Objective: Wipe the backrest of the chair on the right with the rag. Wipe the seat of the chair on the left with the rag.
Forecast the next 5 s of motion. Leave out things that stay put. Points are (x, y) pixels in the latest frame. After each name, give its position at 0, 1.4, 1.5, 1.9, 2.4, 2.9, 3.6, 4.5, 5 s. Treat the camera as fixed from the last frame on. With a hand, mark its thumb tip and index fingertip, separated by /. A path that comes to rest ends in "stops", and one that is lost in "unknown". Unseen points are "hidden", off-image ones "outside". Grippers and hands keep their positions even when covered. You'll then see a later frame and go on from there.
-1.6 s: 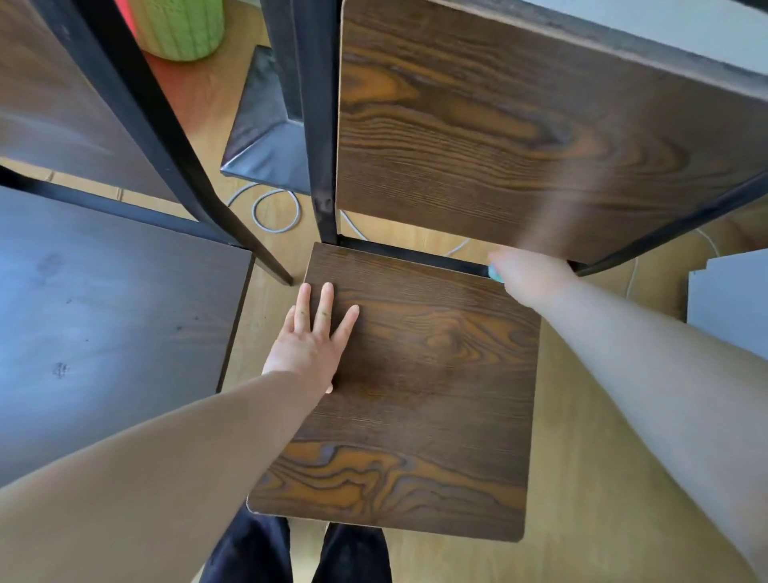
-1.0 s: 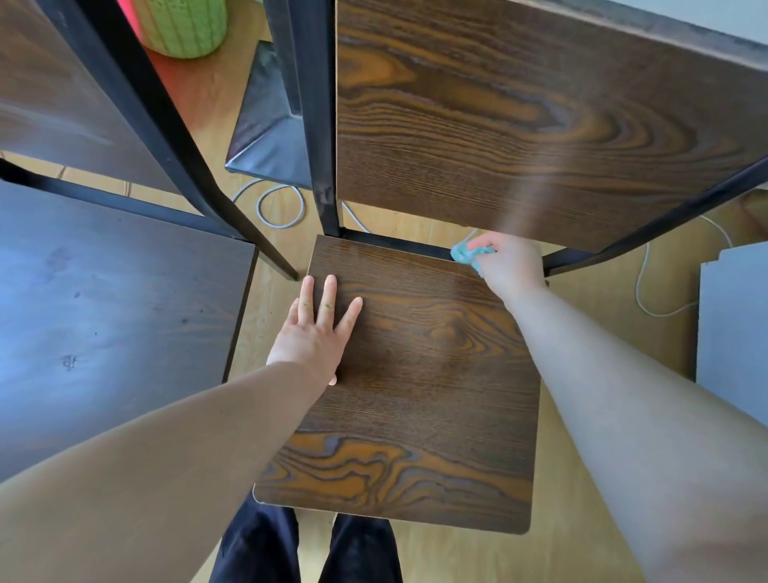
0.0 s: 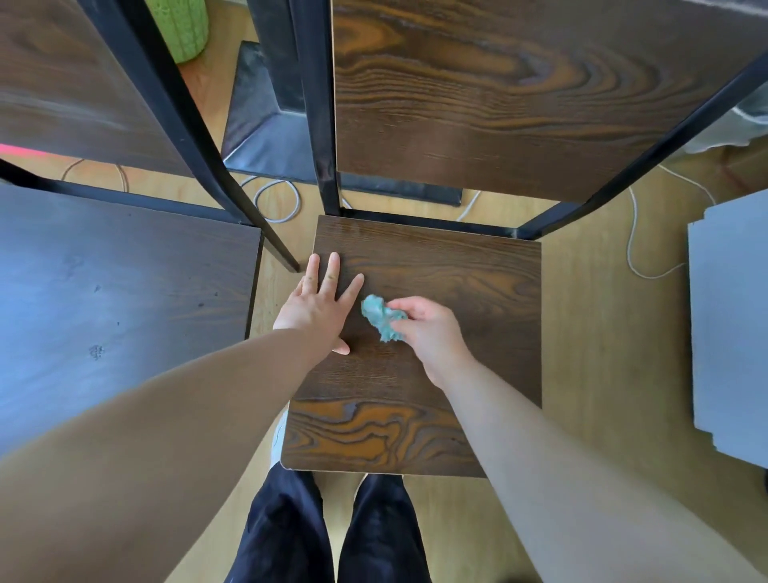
teal striped rag: (383, 317) (385, 308) (361, 319) (167, 315) outside outside outside (0, 350) (30, 327)
left hand: (346, 342)/(358, 268) (380, 281)/(389, 273) (333, 271)/(363, 287) (117, 308)/(136, 289) outside outside outside outside outside
right hand: (393, 321)/(387, 304) (404, 301)/(395, 242) (381, 314)/(361, 252) (218, 322)/(198, 254) outside outside outside/(25, 316) (83, 318)/(80, 315) (127, 279)/(117, 274)

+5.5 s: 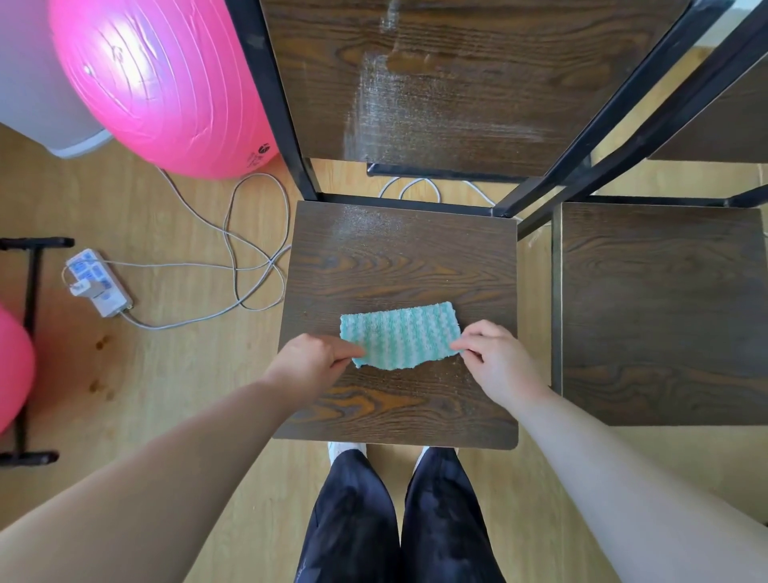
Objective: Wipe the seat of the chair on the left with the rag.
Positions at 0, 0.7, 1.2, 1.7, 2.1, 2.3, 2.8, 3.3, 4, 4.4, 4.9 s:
teal striped rag: (401, 335) (399, 338) (406, 298) (423, 305) (452, 313) (470, 314) (485, 322) (487, 311) (512, 249) (457, 229) (341, 229)
left hand: (342, 352)/(360, 346) (361, 320)/(348, 308) (361, 290)/(351, 296) (380, 286)/(373, 295) (425, 288)/(429, 297) (425, 281)/(449, 291) (449, 286)/(476, 302) (391, 298)/(390, 289) (293, 307)/(276, 284) (274, 304)/(266, 290) (288, 316)/(282, 294)
right hand: (465, 351)/(452, 347) (431, 313)/(438, 300) (446, 290)/(448, 286) (460, 280)/(465, 300) (476, 285)/(452, 292) (474, 299)/(455, 294) (486, 315)/(476, 306) (503, 305)/(494, 297) (523, 242)/(522, 245) (458, 229)/(467, 222) (348, 225)/(344, 218)

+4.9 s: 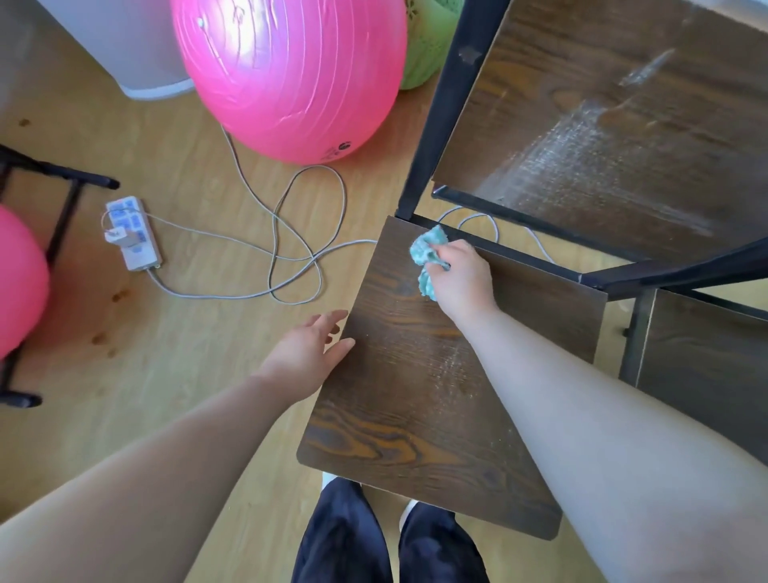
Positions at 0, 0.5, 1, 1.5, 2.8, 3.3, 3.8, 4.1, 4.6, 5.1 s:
teal striped rag: (427, 257) (402, 274) (391, 323) (364, 469) (345, 331) (322, 458) (436, 241) (383, 231) (366, 261) (319, 462)
left hand: (350, 335)/(344, 308) (350, 356)/(343, 318) (348, 354)/(340, 322) (349, 359)/(339, 328) (300, 339)/(306, 332) (308, 338)/(313, 332) (326, 340)/(327, 330) (324, 333)/(325, 323) (318, 323)/(318, 315) (368, 290)/(364, 255)
right hand: (438, 256)/(431, 246) (400, 264)/(404, 264) (394, 322)/(394, 319) (379, 482)/(372, 480) (354, 340)/(342, 332) (334, 471)/(316, 450) (443, 248)/(442, 236) (385, 238)/(387, 231) (373, 272)/(366, 263) (329, 481)/(312, 473)

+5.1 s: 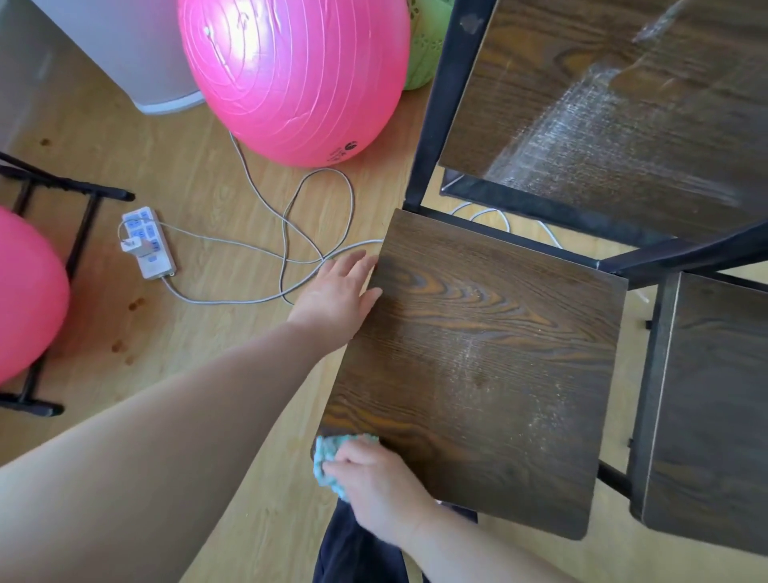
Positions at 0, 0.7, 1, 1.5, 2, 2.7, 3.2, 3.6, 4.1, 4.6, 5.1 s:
teal striped rag: (334, 460) (489, 253) (467, 256) (387, 381) (458, 309) (421, 313) (347, 502) (509, 256) (448, 346) (398, 501) (530, 271)
left hand: (377, 282)/(372, 248) (396, 280)/(407, 239) (388, 293)/(407, 242) (390, 294)/(408, 238) (385, 294)/(410, 240) (388, 293)/(411, 237) (378, 291)/(411, 236) (384, 292)/(412, 240) (377, 297)/(410, 241) (387, 293)/(413, 243) (385, 293)/(413, 245)
right hand: (344, 479)/(327, 472) (499, 252)/(492, 239) (470, 267)/(463, 249) (402, 409)/(384, 391) (471, 310)/(457, 299) (430, 329)/(416, 313) (364, 511)/(341, 503) (517, 257)/(501, 243) (467, 359)/(448, 352) (426, 509)/(398, 503) (544, 266)/(527, 254)

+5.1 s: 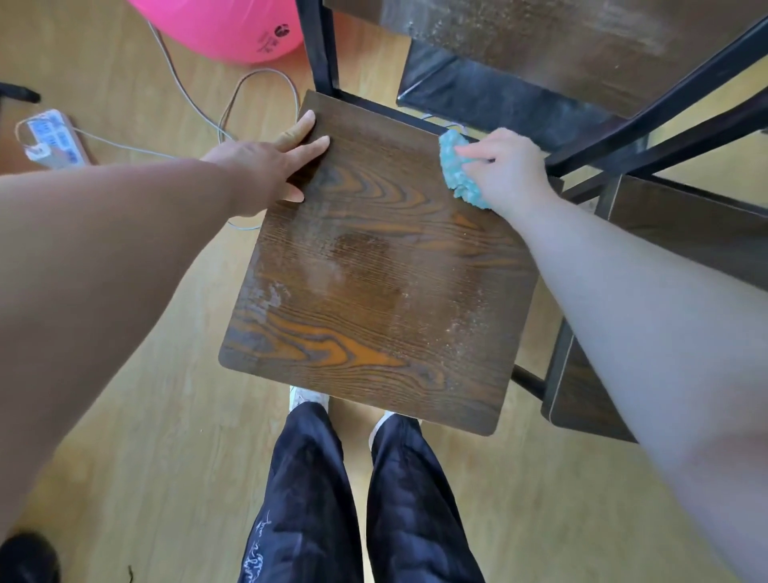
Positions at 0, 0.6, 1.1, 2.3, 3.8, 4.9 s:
teal striped rag: (458, 168) (368, 355) (438, 257) (399, 381) (471, 313) (548, 184)
left hand: (296, 190)/(325, 134) (299, 195)/(325, 135) (300, 191)/(325, 133) (325, 198)/(335, 141) (390, 243)/(415, 185) (390, 240)/(415, 185)
right hand: (472, 161)/(456, 149) (389, 379)/(373, 366) (457, 262)/(437, 256) (416, 411)/(401, 398) (472, 326)/(460, 307) (567, 198)/(555, 186)

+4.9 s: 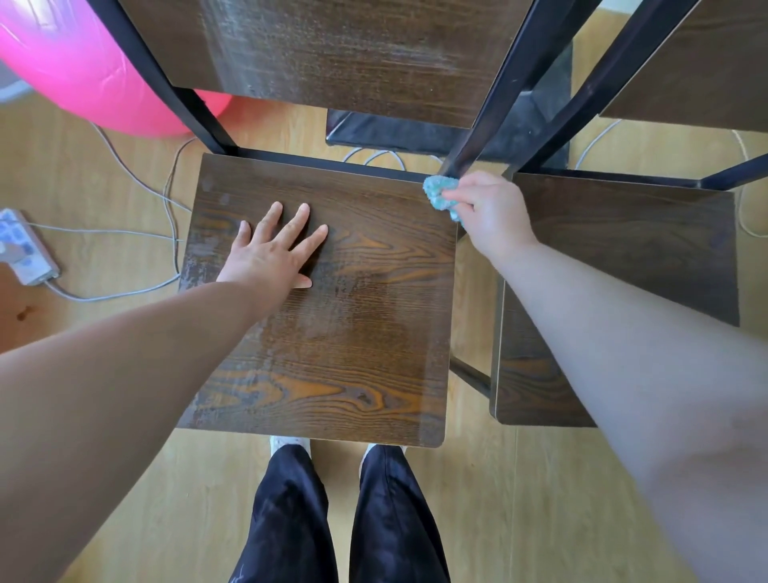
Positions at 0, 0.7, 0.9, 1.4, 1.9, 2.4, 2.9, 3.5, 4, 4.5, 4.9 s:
teal striped rag: (442, 195) (426, 347) (419, 417) (420, 356) (442, 193) (422, 180) (355, 334) (390, 313) (420, 298) (392, 423) (314, 417)
right hand: (461, 204)/(449, 195) (443, 365)/(427, 358) (436, 436)/(420, 433) (436, 370)/(423, 357) (443, 199)/(448, 185) (421, 185)/(431, 176) (368, 355)/(352, 350) (408, 325)/(391, 318) (434, 311)/(420, 305) (401, 445)/(387, 428) (318, 439)/(308, 419)

